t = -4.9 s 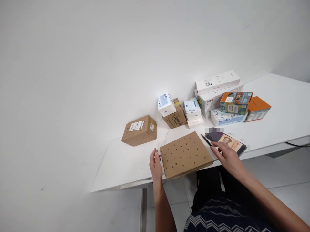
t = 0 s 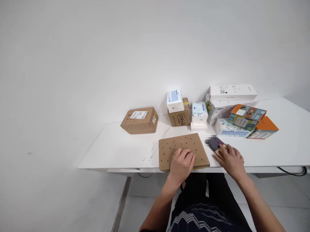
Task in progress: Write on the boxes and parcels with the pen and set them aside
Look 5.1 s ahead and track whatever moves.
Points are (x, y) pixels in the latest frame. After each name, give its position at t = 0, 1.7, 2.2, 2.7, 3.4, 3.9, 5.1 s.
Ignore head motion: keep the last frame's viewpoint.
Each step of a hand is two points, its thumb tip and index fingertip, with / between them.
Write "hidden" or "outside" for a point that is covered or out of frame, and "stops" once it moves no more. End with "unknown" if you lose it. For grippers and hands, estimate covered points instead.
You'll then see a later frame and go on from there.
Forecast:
flat dotted cardboard box: (183, 152) (183, 152) (183, 152) (183, 152) (160, 154) (133, 143) (133, 143)
smartphone with banknote in its case: (221, 149) (192, 163) (194, 163) (206, 161) (223, 150) (220, 146) (223, 150)
white and blue tissue pack: (175, 101) (175, 101) (175, 101) (175, 101) (175, 101) (175, 101) (169, 142)
right hand: (216, 153)/(221, 146) (189, 178)/(197, 152) (199, 160)/(195, 152) (212, 149)/(196, 152) (216, 151)/(219, 143) (214, 148)/(216, 141) (210, 156)/(208, 154)

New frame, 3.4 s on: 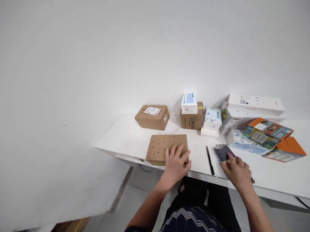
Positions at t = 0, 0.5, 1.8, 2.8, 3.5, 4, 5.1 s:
flat dotted cardboard box: (167, 150) (144, 134) stops
white and blue tissue pack: (189, 103) (189, 103) (177, 140) (186, 150) (188, 150) (185, 148) (186, 152)
left hand: (189, 161)/(190, 152) (157, 139)/(160, 133) (171, 142)/(164, 128) (190, 160)/(176, 144) (189, 161)/(186, 152) (189, 157)/(186, 148) (179, 148)/(175, 143)
right hand: (223, 161)/(229, 154) (222, 157)/(226, 151) (216, 164)/(215, 162) stops

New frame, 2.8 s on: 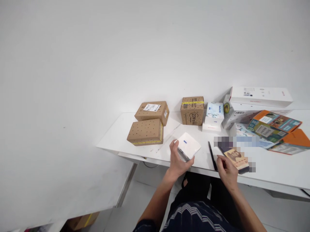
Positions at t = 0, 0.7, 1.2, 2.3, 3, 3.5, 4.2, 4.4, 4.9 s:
black pen: (213, 156) (213, 156) (213, 156) (213, 156) (213, 156) (213, 156) (215, 157) (226, 156) (216, 147)
left hand: (191, 156)/(177, 141) (191, 158)/(187, 149) (190, 154)/(187, 145) (180, 144)/(176, 140) (192, 155)/(208, 148) (192, 158)/(188, 142) (190, 157)/(194, 152) (193, 159)/(197, 153) (193, 158)/(196, 152)
right hand: (218, 159)/(217, 157) (218, 159)/(217, 157) (219, 160)/(217, 157) (218, 159)/(217, 157) (219, 159)/(216, 157) (217, 158)/(216, 156) (216, 153)/(211, 149) (223, 152)/(220, 147) (205, 144)/(204, 143)

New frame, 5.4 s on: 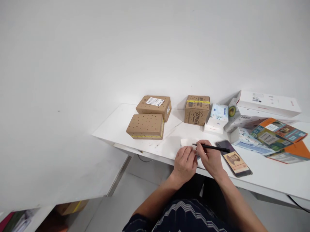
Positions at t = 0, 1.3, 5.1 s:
smartphone with banknote in its case: (234, 159) (234, 159) (210, 167)
right hand: (198, 144)/(197, 146) (206, 151)/(208, 149) (217, 157)/(200, 154)

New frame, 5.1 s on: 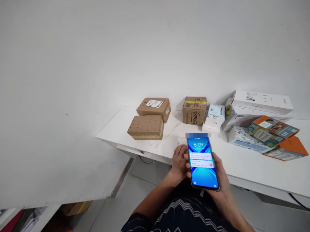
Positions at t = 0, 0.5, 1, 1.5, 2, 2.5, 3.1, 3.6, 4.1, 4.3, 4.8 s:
smartphone with banknote in its case: (202, 161) (240, 162) (238, 160) (240, 162) stops
white and blue tissue pack: (183, 142) (190, 146) (174, 125) (169, 121) stops
printed cardboard box with yellow tape: (195, 110) (195, 110) (195, 110) (195, 110) (194, 108) (199, 118) (191, 162) (195, 159) (195, 150) (194, 146) (194, 146)
left hand: (193, 158)/(194, 150) (190, 155)/(189, 141) (176, 130)/(171, 122) (188, 119)/(182, 110) (206, 111)/(200, 103) (196, 107)/(193, 102) (180, 136)/(183, 141) (179, 133)/(182, 137) (172, 131)/(178, 133) (175, 135)/(180, 133) (172, 144)/(181, 139)
right hand: (210, 152)/(195, 151) (233, 163)/(241, 156) (224, 156)/(227, 152) (215, 158)/(213, 156) (216, 158)/(214, 157) (219, 158)/(217, 158) (210, 163)/(208, 154) (212, 169)/(211, 155) (218, 163)/(214, 155) (213, 164)/(211, 156) (210, 167)/(213, 153)

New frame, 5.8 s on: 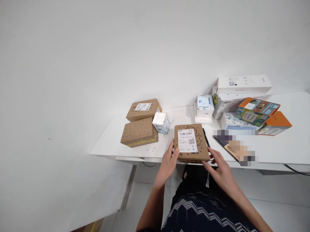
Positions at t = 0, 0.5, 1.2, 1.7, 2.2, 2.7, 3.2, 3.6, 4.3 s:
black pen: (205, 137) (205, 137) (231, 133) (204, 118) (200, 119) (198, 118) (206, 119) (203, 133) (206, 141)
left hand: (178, 148)/(174, 138) (179, 149)/(179, 144) (196, 142)/(196, 142) (193, 137)/(194, 140) stops
right hand: (204, 160)/(205, 146) (210, 146)/(211, 144) (214, 136)/(217, 139) (195, 119)/(195, 122) (194, 120)/(194, 124) (193, 120)/(193, 124) (199, 119)/(198, 123) (205, 140)/(206, 142) (225, 147)/(231, 142)

